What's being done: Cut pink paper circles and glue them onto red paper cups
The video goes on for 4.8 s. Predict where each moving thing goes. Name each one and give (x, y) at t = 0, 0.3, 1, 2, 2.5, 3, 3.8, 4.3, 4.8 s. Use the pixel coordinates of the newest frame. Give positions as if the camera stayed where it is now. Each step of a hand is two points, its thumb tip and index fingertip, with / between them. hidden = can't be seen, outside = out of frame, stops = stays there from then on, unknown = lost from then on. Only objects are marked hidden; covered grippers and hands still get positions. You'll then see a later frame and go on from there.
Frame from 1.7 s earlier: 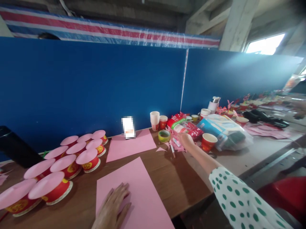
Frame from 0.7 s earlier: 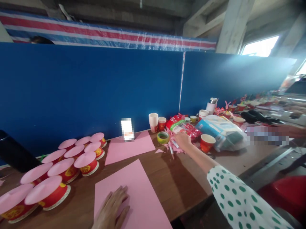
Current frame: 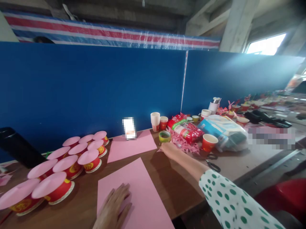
yellow-green tape roll: (164, 136) (164, 136) (164, 136) (164, 136) (164, 136) (164, 136) (161, 135) (140, 150) (124, 162)
pink paper sheet: (133, 200) (133, 200) (133, 200) (133, 200) (141, 190) (141, 186) (139, 177) (139, 187) (137, 185)
left hand: (129, 206)/(130, 192) (129, 206)/(130, 192) (128, 206)/(129, 192) (133, 194)/(137, 179) (140, 185)/(144, 174) (143, 183)/(144, 175) (138, 183)/(139, 172) (140, 182)/(140, 174) (137, 183)/(137, 176)

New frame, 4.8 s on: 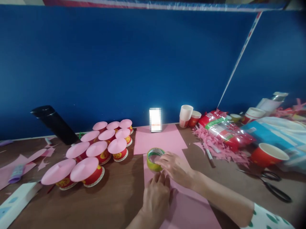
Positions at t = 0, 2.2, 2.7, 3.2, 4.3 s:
pink paper sheet: (175, 193) (168, 181) stops
right hand: (163, 166)/(154, 164) (160, 177)/(162, 153) (160, 180)/(164, 148) stops

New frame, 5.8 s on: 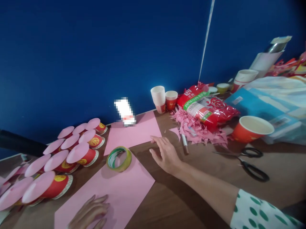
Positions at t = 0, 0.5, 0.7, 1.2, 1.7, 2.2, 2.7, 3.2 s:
yellow-green tape roll: (119, 159) (119, 159) (119, 159) (119, 159) (119, 159) (119, 159) (121, 170) (120, 171)
right hand: (154, 150)/(151, 138) (154, 151)/(150, 138) (154, 150)/(150, 139) (155, 148)/(152, 137) (153, 149)/(154, 137) (120, 177)/(125, 150) (118, 185)/(120, 156) (119, 183)/(121, 156)

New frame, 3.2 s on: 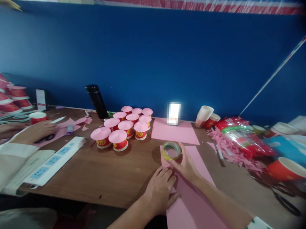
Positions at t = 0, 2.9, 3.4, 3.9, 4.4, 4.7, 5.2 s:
white marker pen: (220, 156) (214, 152) (211, 189) (193, 181) (174, 172) (172, 180) (166, 186)
right hand: (172, 159)/(180, 142) (226, 161)/(224, 157) (240, 206)/(232, 204) outside (225, 155)/(223, 154) (219, 148)/(218, 149) (214, 144)/(211, 143)

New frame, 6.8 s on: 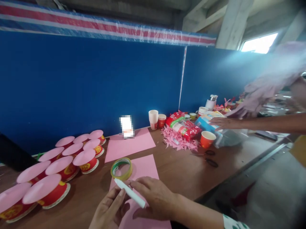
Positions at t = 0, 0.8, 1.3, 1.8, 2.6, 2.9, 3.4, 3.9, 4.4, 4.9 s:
yellow-green tape roll: (121, 170) (121, 170) (122, 170) (121, 170) (121, 170) (122, 170) (121, 170) (124, 168) (120, 177) (120, 178)
white marker pen: (130, 193) (141, 198) (150, 173) (148, 152) (133, 147) (132, 146) (129, 145) (118, 149) (97, 173) (98, 174)
left hand: (127, 191)/(126, 185) (130, 197)/(134, 188) (126, 177)/(117, 158) (127, 174)/(119, 158) (124, 174)/(112, 157) (126, 177)/(116, 158) (125, 176)/(128, 171) (125, 177)/(126, 176) (124, 183)/(127, 176) (125, 183)/(126, 176)
right hand: (134, 222)/(129, 184) (136, 207)/(128, 189) (149, 175)/(143, 168) (146, 152)/(144, 153) (133, 145)/(135, 152) (131, 145)/(133, 152) (128, 144)/(130, 150) (115, 150)/(118, 154) (94, 177)/(101, 177) (96, 179)/(101, 177)

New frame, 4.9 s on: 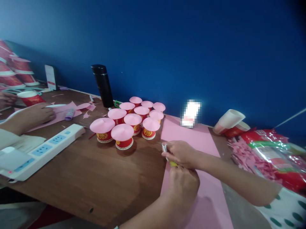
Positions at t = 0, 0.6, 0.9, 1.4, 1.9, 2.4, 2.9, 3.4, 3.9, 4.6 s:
yellow-green tape roll: (174, 164) (174, 163) (177, 162) (181, 160) (182, 158) (182, 158) (183, 157) (184, 157) (187, 158) (195, 166)
white marker pen: (165, 149) (164, 149) (164, 146) (169, 139) (177, 137) (185, 139) (198, 146) (214, 165) (221, 179) outside
left hand: (185, 177)/(186, 169) (186, 174)/(186, 165) (187, 174)/(187, 168) (187, 173)/(186, 170) (188, 172)/(187, 171) (186, 170)/(187, 169) (188, 169)/(187, 169) (192, 170)/(187, 169) (197, 171)/(190, 167) (195, 173)/(190, 176)
right hand: (163, 153)/(167, 155) (162, 152)/(165, 151) (162, 148)/(167, 150) (166, 140)/(174, 145) (175, 136)/(180, 143) (184, 138)/(185, 145) (197, 145)/(195, 150) (212, 165)/(209, 167) (219, 181)/(216, 182) outside/(211, 221)

